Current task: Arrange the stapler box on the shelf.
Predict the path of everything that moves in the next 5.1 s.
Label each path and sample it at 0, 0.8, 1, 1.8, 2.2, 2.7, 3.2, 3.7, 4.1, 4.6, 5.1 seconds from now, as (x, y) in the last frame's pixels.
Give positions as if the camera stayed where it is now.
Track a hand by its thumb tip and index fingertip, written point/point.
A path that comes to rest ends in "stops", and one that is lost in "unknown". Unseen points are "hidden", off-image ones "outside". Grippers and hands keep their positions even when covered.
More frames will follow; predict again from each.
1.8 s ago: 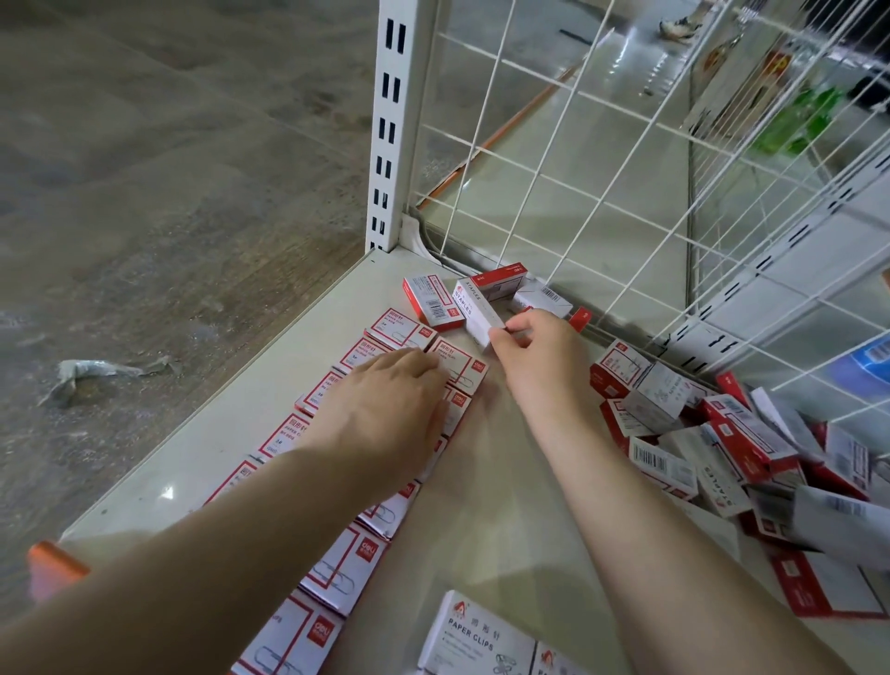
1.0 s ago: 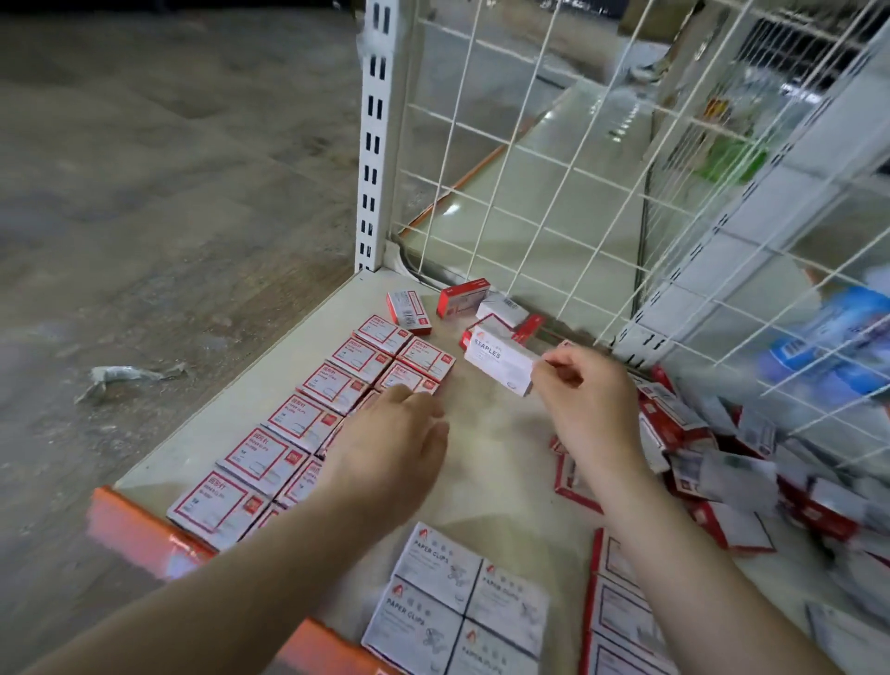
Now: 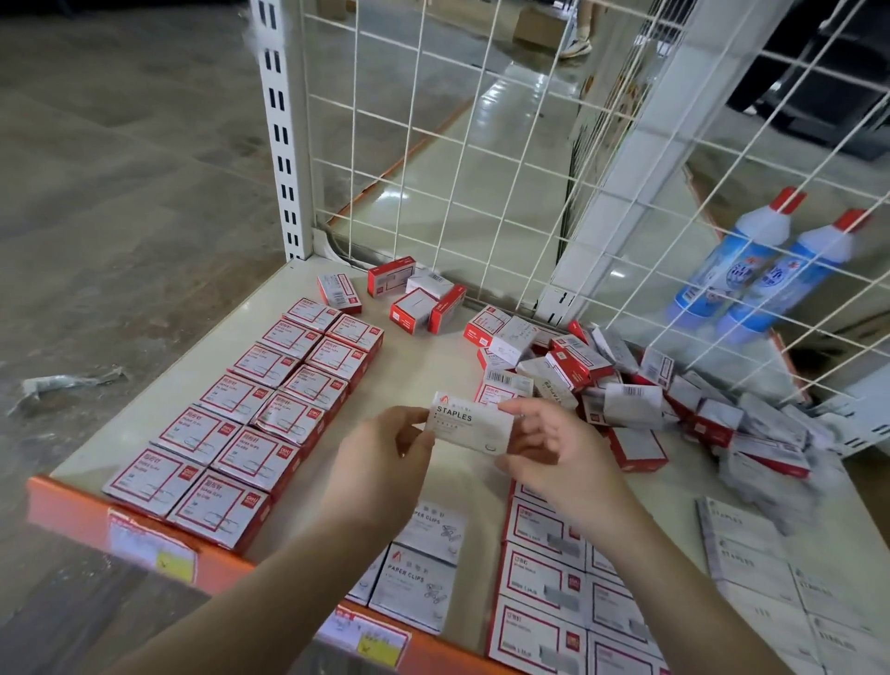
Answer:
white staples box: (470, 425) (555, 450) (640, 475) (860, 566) (868, 569) (845, 554) (835, 550) (837, 554) (829, 555) (828, 554) (813, 554)
left hand: (426, 419)/(430, 394) (503, 468)/(511, 420) (561, 512)/(573, 475) (799, 623)/(804, 556) (821, 619)/(820, 546) (824, 606)/(812, 537) (834, 587)/(813, 525) (830, 590)/(807, 531) (830, 586)/(815, 533) (836, 586)/(816, 535) (761, 526)/(752, 502)
right hand: (491, 459)/(492, 406) (573, 480)/(572, 428) (650, 507)/(649, 461) (870, 603)/(863, 551) (884, 596)/(865, 547) (865, 579)/(844, 533) (828, 541)/(822, 527) (833, 554)/(827, 538) (825, 550)/(811, 541) (827, 545)/(812, 527) (786, 492)/(793, 462)

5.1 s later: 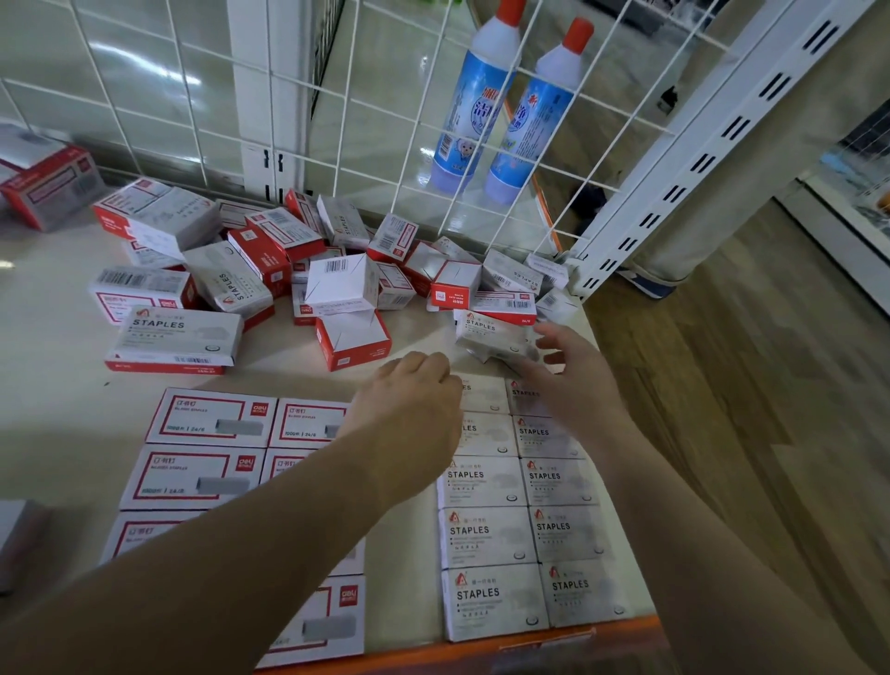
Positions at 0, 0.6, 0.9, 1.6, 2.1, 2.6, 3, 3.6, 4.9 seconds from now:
white staples box: (496, 337) (483, 336) (481, 336) (488, 362) (467, 387) (477, 395) (489, 369) (477, 354) (462, 356)
left hand: (473, 389)/(475, 365) (469, 394)/(471, 365) (469, 400)/(469, 362) (438, 380)/(438, 351) (422, 388)/(430, 357) (435, 387)/(442, 376) (449, 403)/(455, 373) (454, 421)/(464, 403) (463, 396)/(473, 383)
right hand: (513, 346)/(523, 314) (495, 350)/(512, 344) (491, 356)/(508, 322) (509, 389)/(511, 346) (488, 418)/(493, 361) (502, 423)/(505, 367) (509, 383)/(501, 349) (496, 361)/(491, 357) (501, 369)/(477, 343)

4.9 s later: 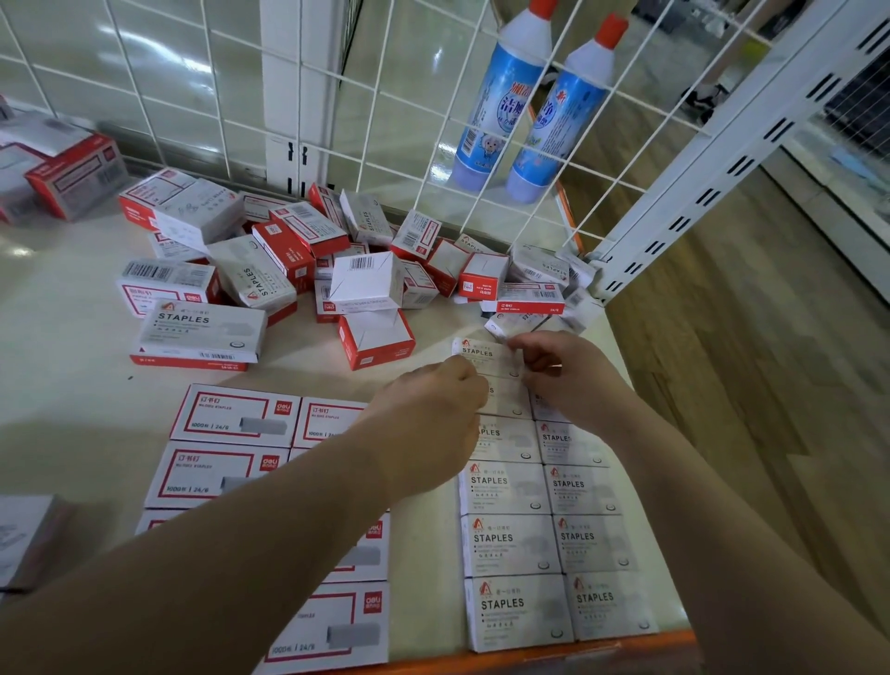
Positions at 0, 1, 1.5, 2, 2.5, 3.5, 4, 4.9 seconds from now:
red and white staple box: (530, 298) (528, 302) (545, 310) (539, 316) (523, 317) (505, 325) (503, 329) (502, 336)
left hand: (488, 399)/(497, 386) (502, 403)/(504, 348) (458, 393)/(474, 368) (426, 405)/(452, 379) (442, 413)/(469, 385) (445, 406)/(478, 374) (437, 408)/(470, 377) (412, 431)/(445, 387)
right hand: (523, 372)/(499, 345) (556, 309)/(545, 336) (572, 324)/(566, 337) (564, 328)/(555, 346) (548, 328)/(541, 350) (525, 341)/(525, 336) (517, 345)/(517, 326) (535, 372)/(546, 328)

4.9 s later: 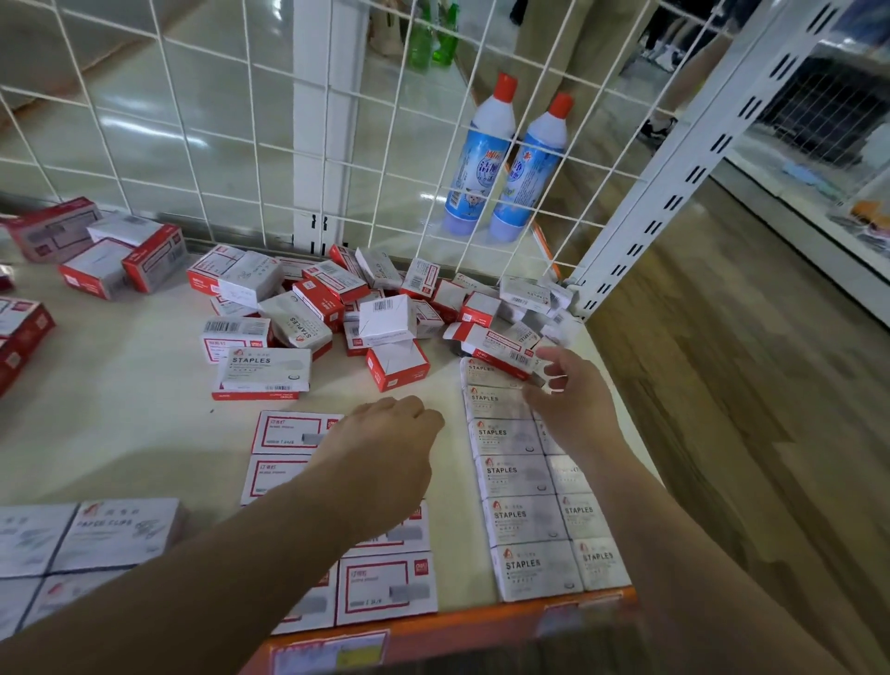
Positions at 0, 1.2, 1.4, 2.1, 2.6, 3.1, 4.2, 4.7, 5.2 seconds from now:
red and white staple box: (499, 351) (512, 346) (507, 348) (503, 345) (493, 338) (506, 343) (529, 354) (545, 394) (540, 407)
left hand: (438, 430)/(459, 395) (436, 393)/(440, 373) (431, 391)/(436, 373) (455, 384)/(465, 367) (452, 377)/(462, 358) (440, 366)/(451, 341) (451, 377)/(464, 356) (490, 384)/(478, 341) (465, 366)/(468, 343)
right hand: (529, 379)/(534, 344) (502, 360)/(505, 329) (503, 368)/(497, 344) (484, 357)/(490, 329) (481, 349)/(483, 327) (494, 355)/(497, 351) (509, 363)/(515, 335) (522, 413)/(516, 373) (510, 376)/(504, 356)

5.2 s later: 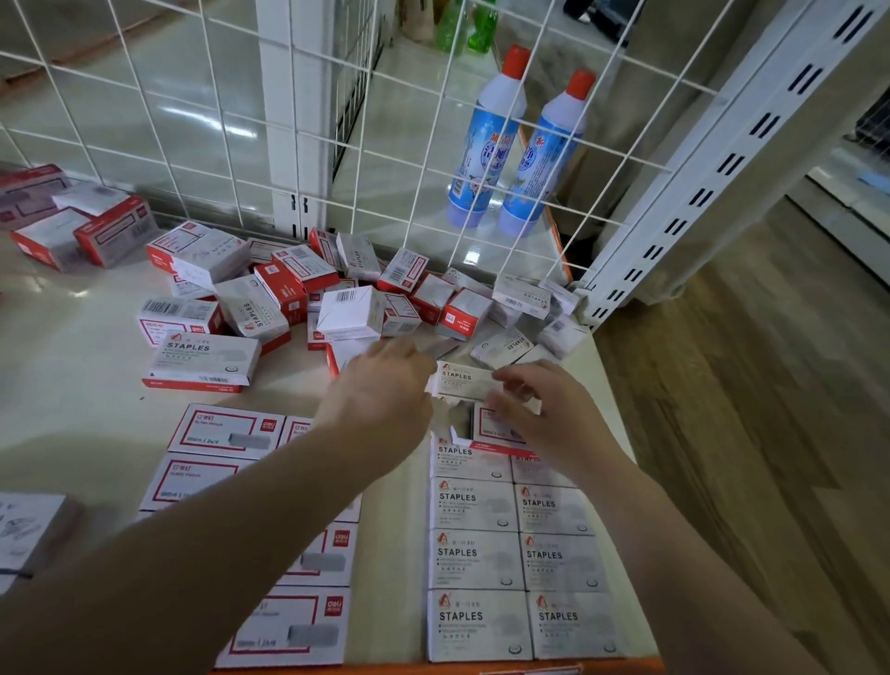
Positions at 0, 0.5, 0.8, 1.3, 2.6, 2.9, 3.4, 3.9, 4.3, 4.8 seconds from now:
strip of metal staples: (442, 348) (442, 348) (441, 347) (441, 342) (460, 333) (466, 355) (453, 408) (453, 416) (455, 417) (460, 413)
left hand: (429, 372)/(439, 346) (381, 364)/(397, 337) (381, 373)/(398, 341) (382, 377)/(398, 340) (388, 382)/(404, 344) (414, 377)/(416, 356) (445, 393)/(444, 393) (422, 401)/(430, 399) (425, 405)/(428, 401) (438, 395)/(434, 397)
right hand: (486, 387)/(484, 363) (472, 336)/(446, 320) (452, 346)/(438, 327) (449, 344)/(455, 331) (472, 326)/(468, 327) (476, 356)/(472, 355) (463, 408)/(454, 407) (468, 434)/(460, 416) (484, 442)/(463, 435) (485, 438)/(457, 428)

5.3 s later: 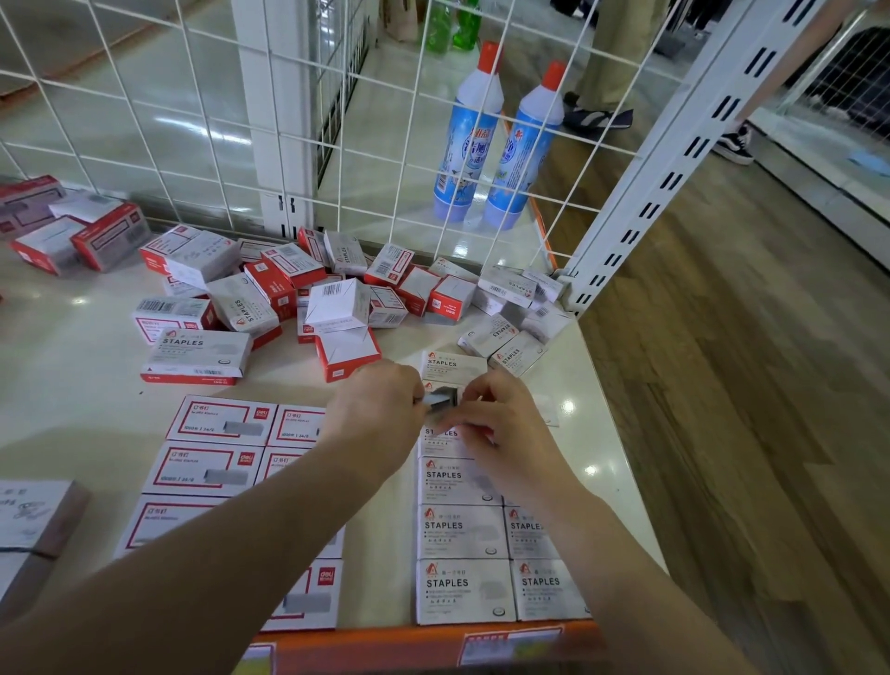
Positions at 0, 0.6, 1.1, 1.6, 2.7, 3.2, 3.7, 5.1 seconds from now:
left hand: (425, 387)/(420, 388) (433, 399)/(417, 393) (429, 406)/(429, 398) (426, 400)/(433, 406) (443, 400)/(428, 413) (437, 399)/(417, 408) (445, 404)/(438, 411) (441, 394)/(453, 380)
right hand: (462, 419)/(432, 418) (461, 423)/(431, 420) (467, 429)/(434, 415) (463, 432)/(440, 419) (472, 429)/(479, 381) (470, 429)/(476, 381) (475, 434)/(478, 387) (477, 438)/(478, 386)

